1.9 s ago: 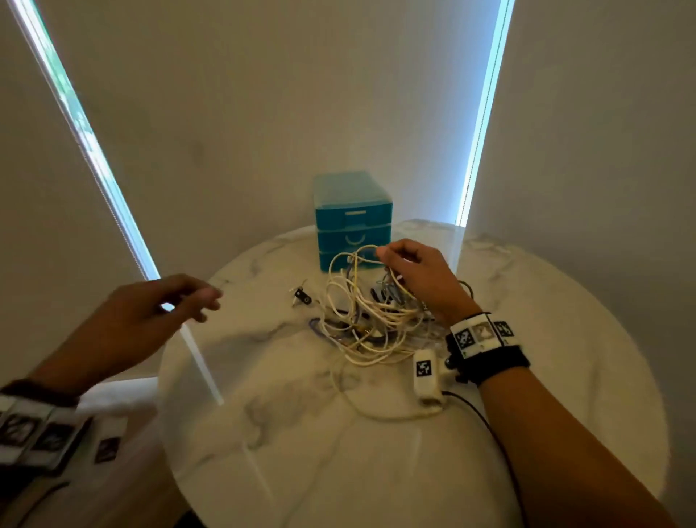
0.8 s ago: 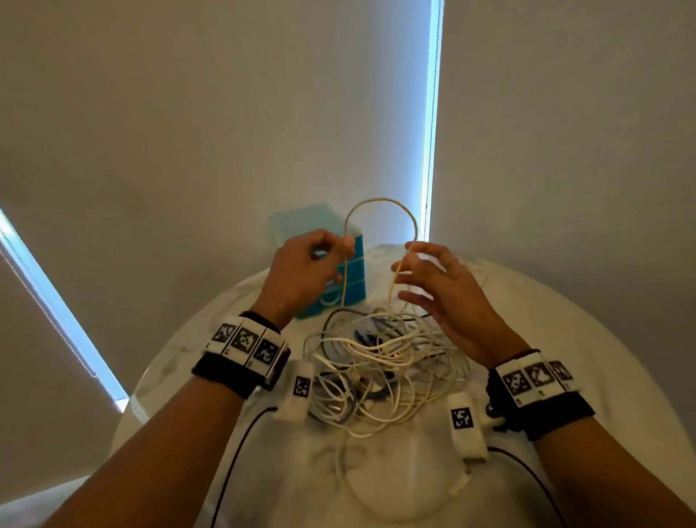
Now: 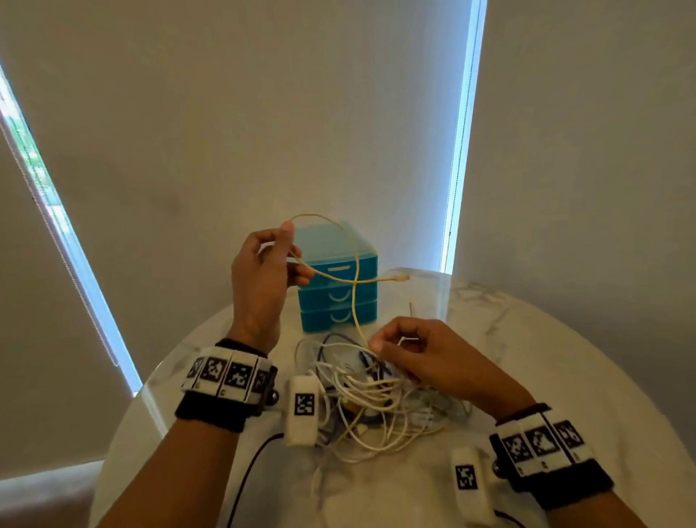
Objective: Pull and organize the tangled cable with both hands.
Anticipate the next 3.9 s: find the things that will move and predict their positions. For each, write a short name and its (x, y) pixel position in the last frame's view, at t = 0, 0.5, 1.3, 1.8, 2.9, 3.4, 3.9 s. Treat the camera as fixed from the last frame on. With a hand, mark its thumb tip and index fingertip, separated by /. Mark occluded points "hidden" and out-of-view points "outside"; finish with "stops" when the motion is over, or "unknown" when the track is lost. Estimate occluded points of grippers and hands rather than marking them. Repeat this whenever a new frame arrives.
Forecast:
cream USB cable: (352, 245) (359, 276) (354, 276) (374, 237) (432, 252) (433, 269) (402, 250)
tangled bundle of cables: (375, 394) (386, 395) (373, 393) (383, 387) (384, 387) (379, 388) (371, 375)
left hand: (290, 227)/(291, 239) (337, 277)/(342, 287) (356, 299)/(354, 298) (373, 265)/(377, 261) (382, 295)/(385, 280) (383, 312)/(378, 303) (357, 286)/(356, 291)
right hand: (379, 344)/(376, 347) (410, 283)/(401, 292) (376, 325)/(387, 301) (392, 317)/(390, 303) (419, 273)/(411, 276) (448, 257)/(432, 253) (385, 327)/(389, 322)

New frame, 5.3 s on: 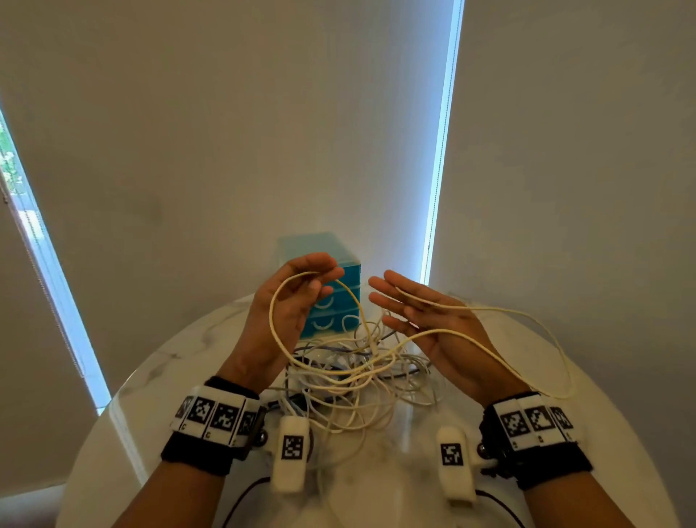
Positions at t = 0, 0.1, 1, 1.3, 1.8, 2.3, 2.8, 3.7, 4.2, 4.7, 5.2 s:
cream USB cable: (419, 334) (420, 338) (436, 326) (371, 244) (291, 234) (320, 274) (344, 289) (337, 304) (354, 295) (345, 272) (356, 330)
tangled bundle of cables: (353, 381) (354, 382) (356, 378) (356, 378) (356, 378) (356, 378) (337, 375) (352, 369) (347, 375) (358, 367) (356, 373)
left hand: (317, 284)/(326, 261) (309, 292)/(324, 263) (404, 255)/(391, 235) (348, 244)/(351, 266) (103, 246)/(108, 203) (306, 250)/(317, 285) (288, 259)/(294, 278) (284, 266)/(303, 268) (338, 283)/(354, 298) (288, 264)/(318, 278) (348, 296)/(351, 313)
right hand: (411, 306)/(390, 278) (436, 295)/(395, 283) (409, 270)/(413, 263) (391, 249)/(392, 232) (331, 235)/(322, 214) (330, 276)/(330, 262) (396, 272)/(392, 276) (386, 312)/(377, 328) (354, 310)/(356, 325) (414, 280)/(395, 281) (389, 332)/(379, 329)

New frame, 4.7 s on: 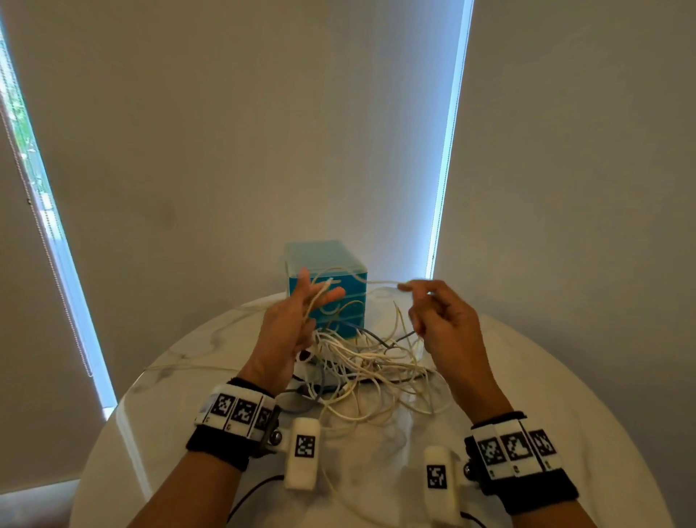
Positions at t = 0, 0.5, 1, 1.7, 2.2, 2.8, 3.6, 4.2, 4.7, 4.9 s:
cream USB cable: (353, 279) (362, 336) (339, 319) (384, 365) (376, 294) (362, 316) (333, 310) (329, 279) (277, 309) (257, 318)
white cable with black tie: hidden hidden hidden (331, 337) (390, 297) (386, 328) (432, 277) (380, 283) (353, 343) (405, 315)
tangled bundle of cables: (364, 370) (362, 376) (356, 379) (357, 373) (370, 368) (365, 373) (366, 371) (359, 373) (342, 370) (358, 368)
left hand: (299, 270)/(327, 284) (355, 303)/(357, 319) (317, 276)/(349, 304) (413, 391)/(391, 415) (348, 302)/(358, 297) (332, 287)/(352, 305) (299, 283)/(299, 316) (320, 274)/(330, 275) (270, 268)/(265, 266) (232, 252)/(239, 258)
right hand: (419, 288)/(402, 289) (394, 338)/(384, 334) (360, 345)/(359, 347) (373, 339)/(372, 350) (427, 302)/(417, 291) (396, 331)/(398, 357) (450, 282)/(449, 309) (392, 303)/(374, 307) (356, 349)/(364, 350) (419, 304)/(419, 306)

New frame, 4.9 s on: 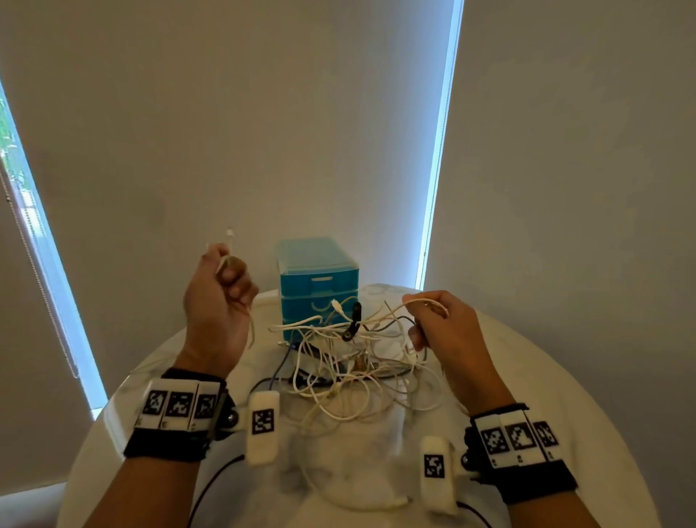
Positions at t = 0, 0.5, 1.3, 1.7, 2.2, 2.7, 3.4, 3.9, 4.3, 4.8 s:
cream USB cable: (248, 316) (331, 316) (285, 332) (314, 302) (317, 314) (323, 354) (327, 323) (309, 309) (338, 298) (338, 287)
white cable with black tie: (397, 310) (386, 290) (406, 302) (410, 310) (353, 293) (389, 328) (371, 302) (334, 262) (402, 298) (371, 305)
tangled bundle of cables: (350, 365) (361, 367) (368, 367) (367, 368) (351, 376) (370, 370) (342, 380) (344, 370) (343, 379) (343, 379)
left hand: (221, 249)/(228, 255) (332, 265)/(356, 317) (308, 260)/(318, 283) (329, 278)/(341, 304) (320, 266)/(324, 299) (349, 313)/(337, 348) (339, 295)/(341, 313) (318, 271)/(326, 290) (359, 289)/(366, 296) (333, 270)/(348, 296)
right hand: (411, 300)/(410, 302) (395, 283)/(384, 302) (435, 298)/(419, 275) (460, 298)/(445, 289) (364, 315)/(347, 323) (468, 288)/(449, 285) (366, 309)/(350, 333) (406, 308)/(427, 347) (446, 281)/(422, 271) (367, 292)/(355, 308)

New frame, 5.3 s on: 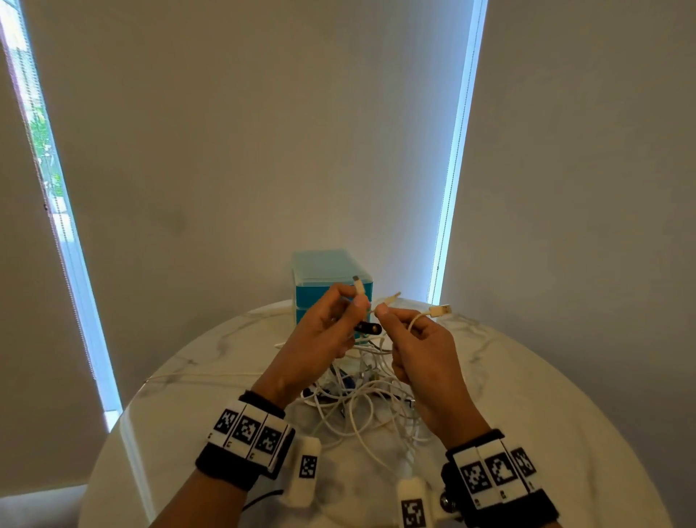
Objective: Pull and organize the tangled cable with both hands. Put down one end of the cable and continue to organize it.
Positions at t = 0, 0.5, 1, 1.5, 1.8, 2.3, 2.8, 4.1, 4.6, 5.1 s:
cream USB cable: (359, 294) (337, 294) (282, 241) (218, 178) (229, 321) (280, 304) (216, 349) hidden hidden hidden
white cable with black tie: (391, 316) (397, 317) (407, 153) (330, 197) (260, 366) outside outside stops
left hand: (360, 299)/(363, 308) (334, 290)/(344, 285) (280, 231)/(283, 217) (203, 180)/(208, 150) (225, 275)/(238, 259) (267, 302)/(261, 292) (188, 342)/(174, 372) unknown
right hand: (388, 306)/(383, 312) (417, 297)/(412, 307) (497, 179)/(471, 193) (237, 223)/(221, 229) (259, 379)/(263, 378) (286, 279)/(281, 295) (262, 281)/(267, 299) unknown

